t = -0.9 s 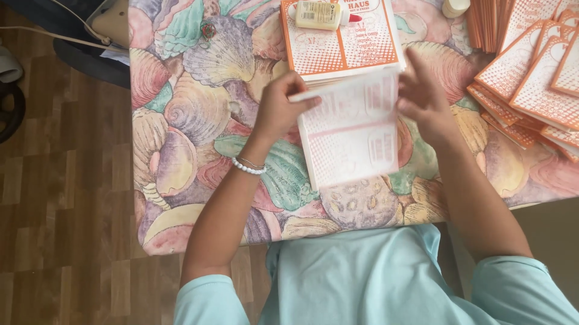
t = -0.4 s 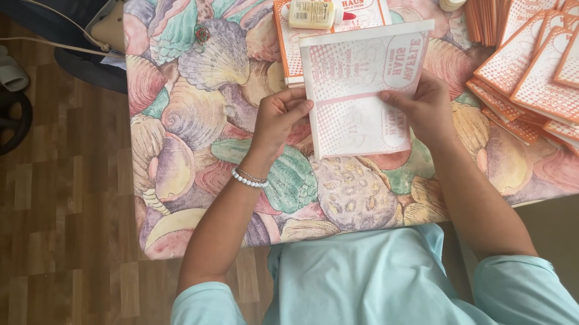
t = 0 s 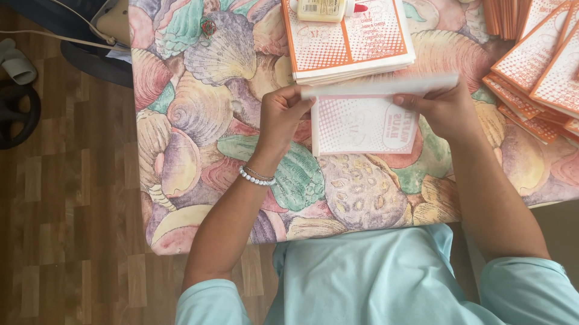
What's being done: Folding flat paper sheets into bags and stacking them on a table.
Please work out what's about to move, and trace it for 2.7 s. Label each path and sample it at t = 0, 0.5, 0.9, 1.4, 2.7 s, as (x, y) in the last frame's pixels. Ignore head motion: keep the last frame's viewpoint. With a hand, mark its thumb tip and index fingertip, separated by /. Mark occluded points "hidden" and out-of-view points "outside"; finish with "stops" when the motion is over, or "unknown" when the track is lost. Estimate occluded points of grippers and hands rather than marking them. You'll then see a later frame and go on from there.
orange and white printed paper sheet: (366, 108) (364, 116) (353, 119) (361, 111) (337, 121)
left hand: (318, 99)/(319, 90) (317, 93)/(310, 88) (357, 86)/(359, 77) (339, 106)/(335, 77) (313, 103)/(318, 94)
right hand: (398, 101)/(398, 91) (408, 106)/(400, 78) (344, 103)/(365, 23) (366, 101)/(379, 54) (355, 114)/(368, 85)

